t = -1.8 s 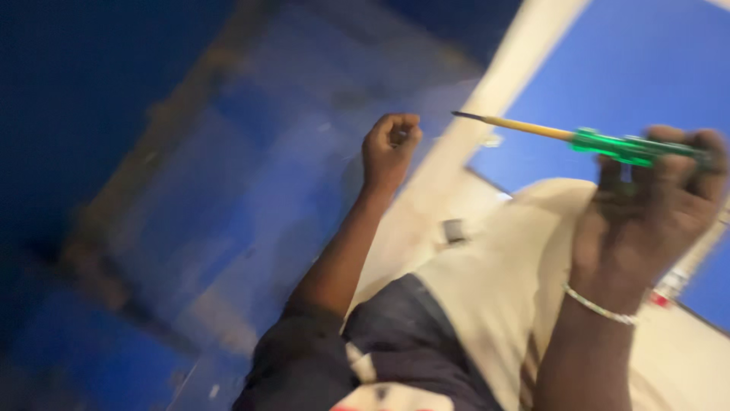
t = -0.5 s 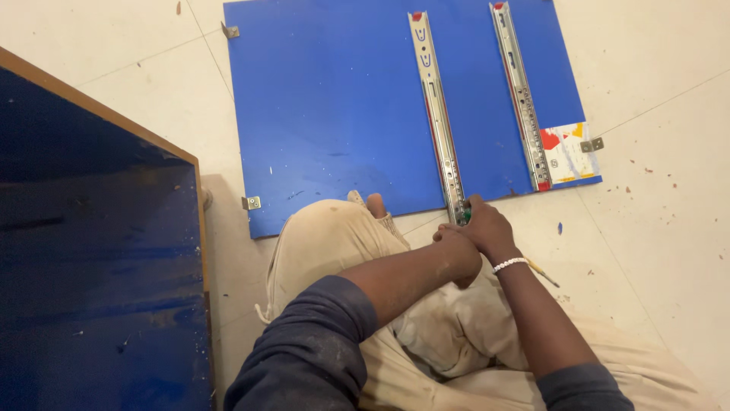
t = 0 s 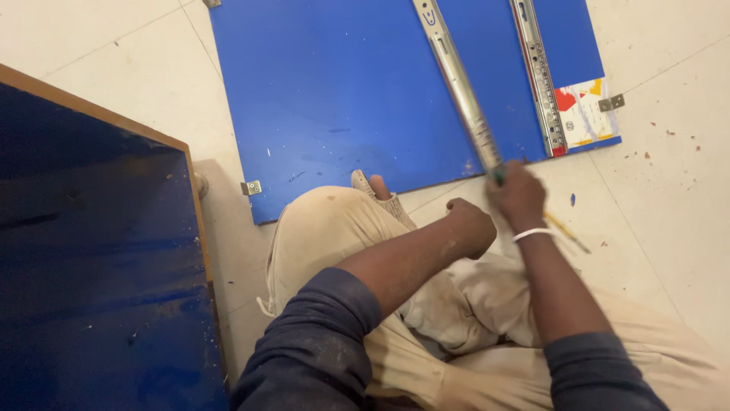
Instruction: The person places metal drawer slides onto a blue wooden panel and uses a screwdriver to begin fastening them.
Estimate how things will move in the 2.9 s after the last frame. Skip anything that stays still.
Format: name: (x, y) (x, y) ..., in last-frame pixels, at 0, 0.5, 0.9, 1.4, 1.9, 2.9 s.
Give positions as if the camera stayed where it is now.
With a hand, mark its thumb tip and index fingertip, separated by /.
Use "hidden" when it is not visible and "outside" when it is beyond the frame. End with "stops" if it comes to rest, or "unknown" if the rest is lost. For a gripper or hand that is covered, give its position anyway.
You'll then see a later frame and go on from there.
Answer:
green-handled screwdriver with yellow shaft: (500, 177) (556, 168) (537, 197) (526, 218) (518, 224) (534, 13)
metal drawer slide with red end caps: (468, 108) (490, 96) (483, 123) (476, 131) (467, 131) (488, 42)
left hand: (465, 250)/(472, 241) (461, 237)/(467, 228) (461, 235)/(467, 229) (462, 236)/(468, 226) (471, 232)/(474, 224) (371, 9)/outside
right hand: (485, 181)/(506, 175) (532, 177)/(561, 168) (519, 216)/(541, 201) (511, 236)/(533, 220) (499, 245)/(520, 228) outside

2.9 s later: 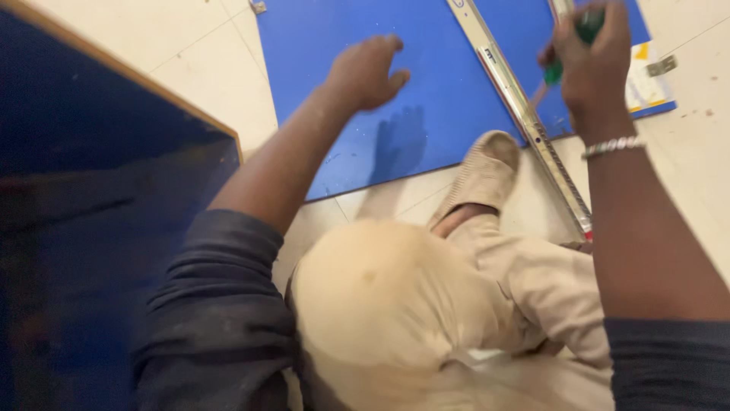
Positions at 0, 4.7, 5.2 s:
left hand: (403, 75)/(396, 46) outside outside

